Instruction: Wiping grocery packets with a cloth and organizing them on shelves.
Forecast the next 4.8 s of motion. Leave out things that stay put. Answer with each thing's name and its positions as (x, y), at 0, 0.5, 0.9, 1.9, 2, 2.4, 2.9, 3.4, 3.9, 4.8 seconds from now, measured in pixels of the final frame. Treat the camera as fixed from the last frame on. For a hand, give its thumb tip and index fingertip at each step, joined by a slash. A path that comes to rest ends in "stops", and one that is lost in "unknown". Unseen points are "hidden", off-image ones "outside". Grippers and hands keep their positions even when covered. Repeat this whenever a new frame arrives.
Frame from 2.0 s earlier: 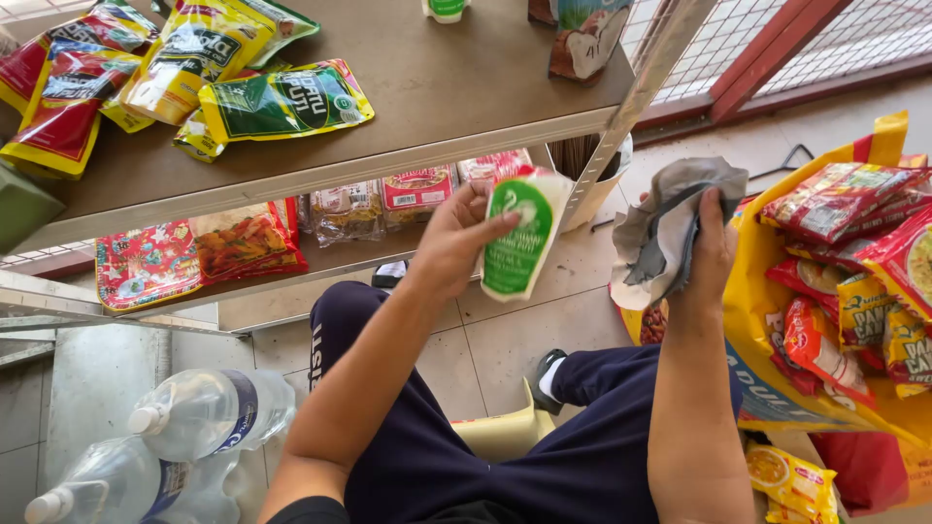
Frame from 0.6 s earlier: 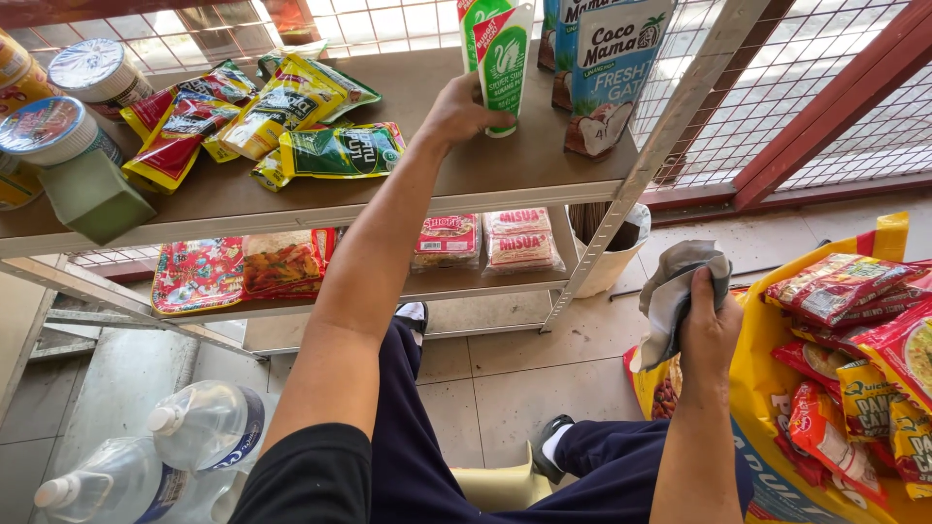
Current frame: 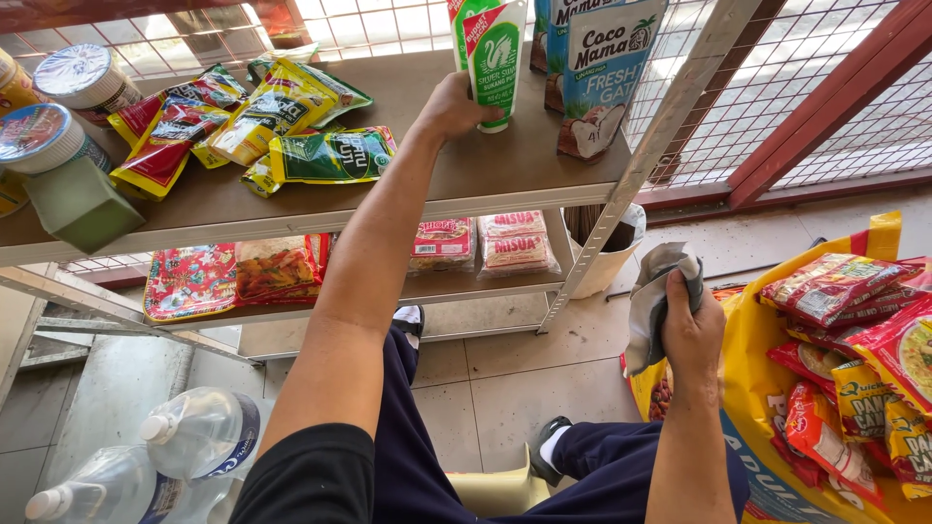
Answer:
grey wiping cloth: (660, 298) (660, 301) (657, 304) (620, 323) (619, 313) (615, 339) (614, 347) stops
green and yellow Datu Puti pouch: (332, 156) (332, 156) (332, 156) (332, 156) (332, 156) (358, 170) (345, 157) (343, 154) (343, 154) (319, 136)
left hand: (496, 116)/(491, 90) (493, 117)/(488, 90) (503, 121)/(479, 67) unknown
right hand: (677, 275)/(665, 299) (675, 278)/(665, 302) (666, 281)/(663, 300) (615, 307)/(626, 307) (611, 312)/(627, 310) (608, 316)/(619, 315) (604, 319)/(613, 323) (598, 324)/(605, 324) (594, 326)/(599, 328) (602, 324)/(607, 327)

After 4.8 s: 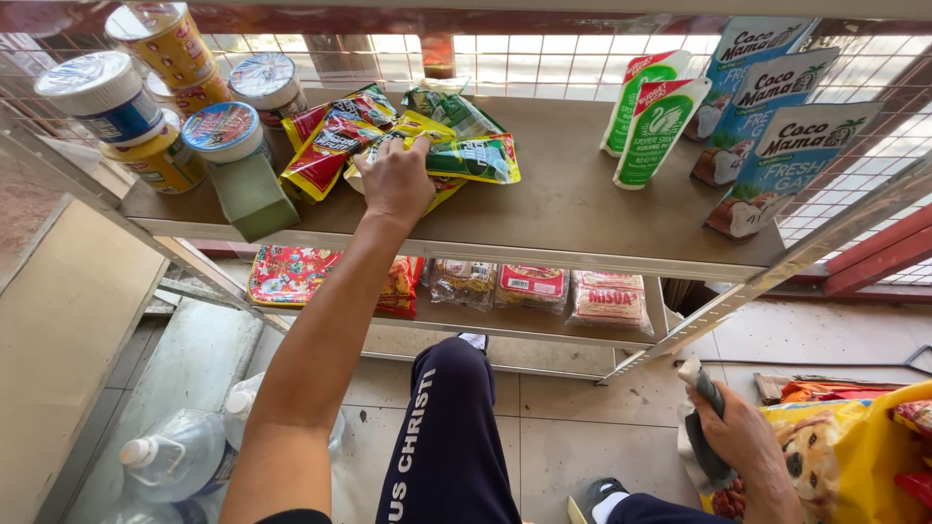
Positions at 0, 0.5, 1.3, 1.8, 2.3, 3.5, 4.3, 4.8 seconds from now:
grey wiping cloth: (700, 418) (704, 420) (742, 447) (790, 375) (681, 369) (728, 375) (611, 382) (620, 364)
green and yellow Datu Puti pouch: (469, 157) (483, 138) (705, 385) (706, 364) (682, 324) (686, 374) (670, 330) (672, 319)
left hand: (415, 169)/(420, 145) (468, 167)/(460, 167) (678, 441)/(692, 370) (680, 430)/(696, 370) (638, 330)/(660, 320) (618, 325)/(688, 362) (573, 304)/(647, 336) (573, 306)/(652, 327)
right hand: (697, 390)/(699, 394) (698, 389)/(704, 390) (758, 386)/(746, 394) (814, 363)/(809, 361) (655, 385)/(663, 334) (702, 385)/(729, 344) (590, 418)/(590, 355) (608, 403)/(611, 340)

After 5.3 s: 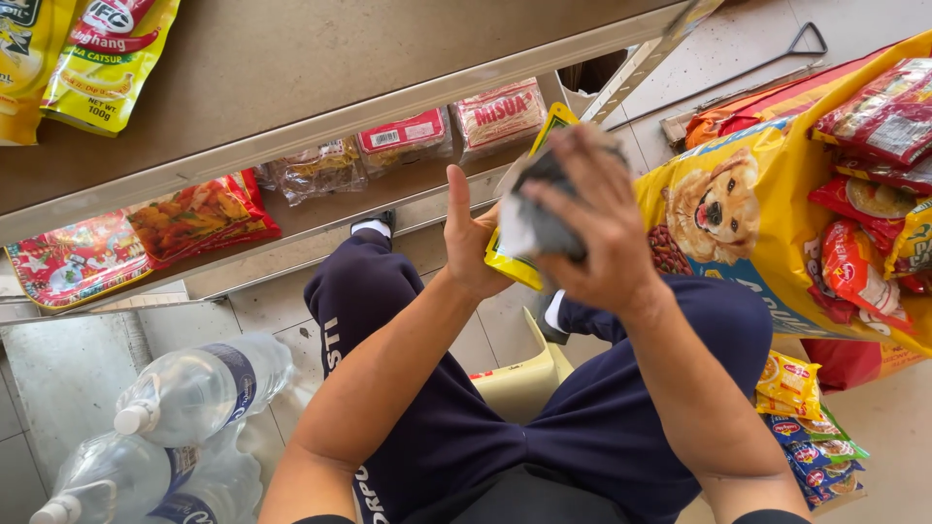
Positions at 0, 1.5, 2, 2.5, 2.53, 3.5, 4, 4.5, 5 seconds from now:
grey wiping cloth: (550, 207) (558, 202) (562, 196) (574, 182) (582, 176) (528, 250) (534, 242) (542, 233) (592, 172)
green and yellow Datu Puti pouch: (524, 196) (527, 213) (526, 222) (533, 220) (538, 219) (563, 164) (568, 159) (570, 155) (541, 219)
left hand: (444, 175)/(551, 176) (450, 174)/(550, 171) (447, 178)/(549, 174) (450, 189)/(548, 181) (452, 189)/(550, 181) (452, 183)/(555, 181) (449, 183)/(548, 170) (453, 184)/(551, 173) (468, 183)/(548, 164)
right hand: (529, 248)/(524, 187) (531, 241)/(529, 201) (535, 230)/(530, 184) (553, 214)/(546, 163) (561, 202)/(559, 151) (506, 299)/(484, 244) (515, 287)/(496, 239) (518, 279)/(504, 226) (562, 192)/(567, 138)

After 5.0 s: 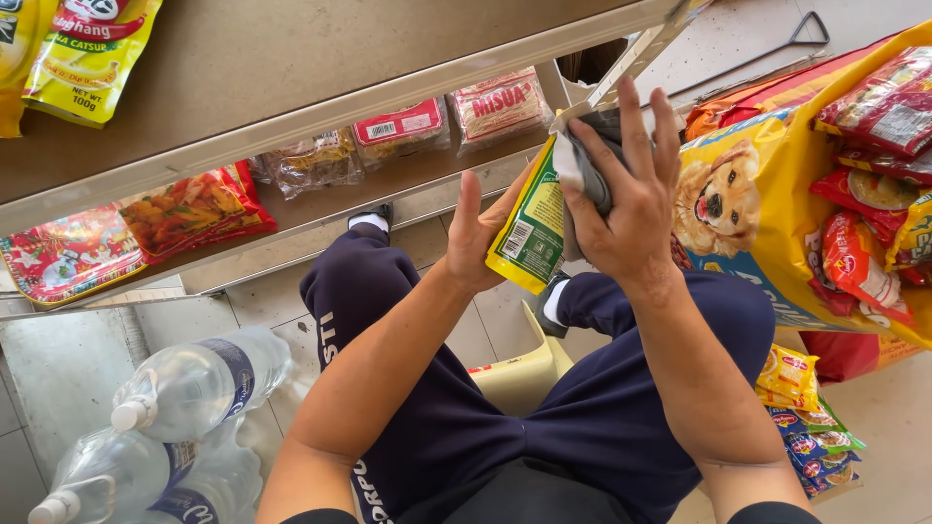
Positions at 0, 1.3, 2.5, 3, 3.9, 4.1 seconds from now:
grey wiping cloth: (593, 163) (573, 193) (578, 199) (524, 261) (554, 206) (529, 248)
green and yellow Datu Puti pouch: (540, 211) (532, 215) (528, 217) (549, 166) (523, 221) (557, 164)
left hand: (464, 175)/(547, 154) (474, 192)/(536, 144) (464, 177)/(538, 133) (463, 160)/(536, 141) (458, 161)/(540, 150) (461, 158)/(541, 152)
right hand: (561, 184)/(567, 128) (551, 218)/(545, 161) (550, 222)/(541, 171) (516, 289)/(513, 240) (524, 233)/(526, 202) (510, 286)/(505, 246)

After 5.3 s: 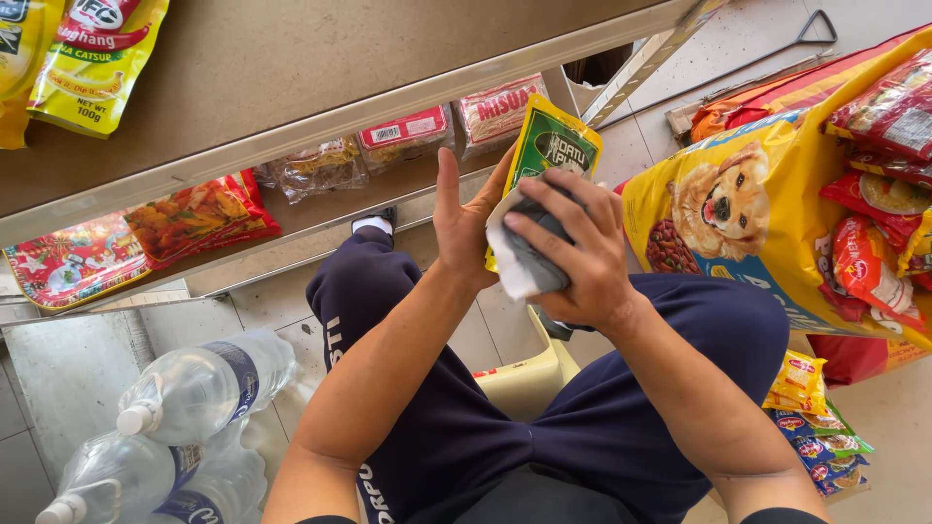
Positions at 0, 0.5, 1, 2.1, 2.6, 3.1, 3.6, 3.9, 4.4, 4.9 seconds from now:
grey wiping cloth: (533, 240) (586, 176) (636, 184) (642, 181) (635, 180) (550, 266) (548, 276) (586, 212) (556, 254) (546, 285)
green and yellow Datu Puti pouch: (546, 167) (541, 207) (558, 220) (551, 212) (531, 192) (523, 183) (529, 179) (527, 183) (527, 177) (521, 174)
left hand: (437, 162)/(526, 141) (476, 178)/(537, 152) (472, 178)/(549, 169) (461, 177)/(549, 194) (418, 169)/(519, 175) (393, 166)/(511, 165) (404, 162)/(514, 162) (409, 161)/(516, 163) (394, 155)/(518, 156) (389, 163)/(508, 158)
right hand: (510, 287)/(503, 214) (559, 205)/(566, 137) (599, 164)/(623, 162) (614, 140)/(632, 164) (642, 157)/(649, 145) (522, 279)/(536, 225) (521, 281)/(529, 232) (554, 228)/(566, 178) (535, 269)/(532, 218) (537, 307)/(513, 252)

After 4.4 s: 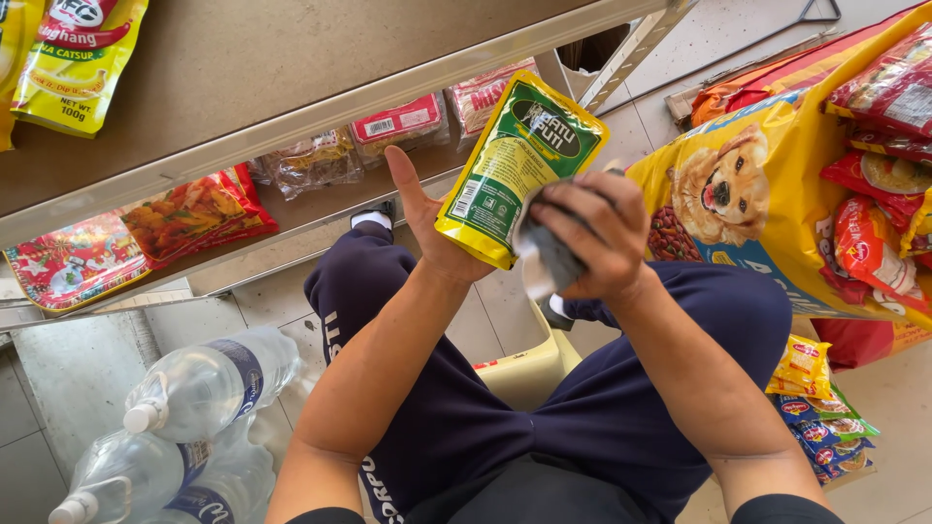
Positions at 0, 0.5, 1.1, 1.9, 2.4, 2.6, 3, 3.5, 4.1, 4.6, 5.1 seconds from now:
grey wiping cloth: (550, 245) (541, 277) (525, 289) (530, 286) (558, 254) (589, 229) (652, 177) (551, 233) (548, 210) (541, 228) (556, 210)
green and yellow Datu Puti pouch: (520, 169) (514, 166) (519, 165) (514, 167) (526, 174) (528, 178) (534, 188) (531, 182) (518, 197) (543, 171) (526, 196)
left hand: (385, 151)/(509, 147) (380, 160)/(501, 150) (384, 151)/(506, 144) (374, 156)/(499, 144) (389, 161)/(515, 159) (394, 166)/(513, 168) (411, 169)/(527, 158) (440, 168)/(537, 152) (447, 172)/(533, 152) (469, 176)/(553, 167) (466, 178)/(542, 160)
right hand: (530, 261)/(526, 210) (533, 299)/(507, 244) (516, 294)/(498, 252) (520, 293)/(497, 247) (528, 266)/(533, 220) (553, 235)/(566, 192) (631, 170)/(633, 133) (538, 248)/(522, 198) (526, 235)/(509, 170) (515, 251)/(497, 204) (531, 242)/(522, 177)

